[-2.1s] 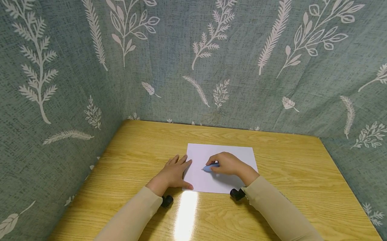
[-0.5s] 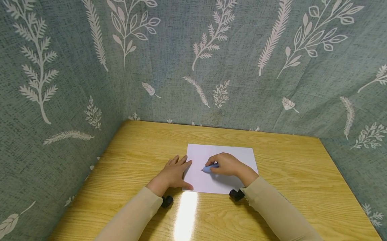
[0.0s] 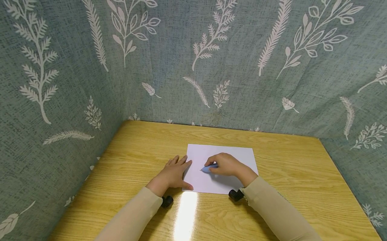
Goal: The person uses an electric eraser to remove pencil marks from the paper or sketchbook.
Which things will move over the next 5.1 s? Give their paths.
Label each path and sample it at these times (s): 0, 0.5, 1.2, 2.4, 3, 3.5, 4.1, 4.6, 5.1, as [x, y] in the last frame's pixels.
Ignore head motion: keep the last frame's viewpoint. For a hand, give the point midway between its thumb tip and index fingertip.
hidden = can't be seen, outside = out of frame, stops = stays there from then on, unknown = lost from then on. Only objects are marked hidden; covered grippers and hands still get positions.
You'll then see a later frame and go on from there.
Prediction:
blue electric eraser: [209, 168] [211, 168] [210, 168] [223, 162] [236, 162] [244, 162] [247, 162] [243, 163] [238, 164]
right hand: [202, 168] [205, 168] [203, 169] [216, 162] [229, 161] [236, 161] [240, 161] [236, 162] [231, 162]

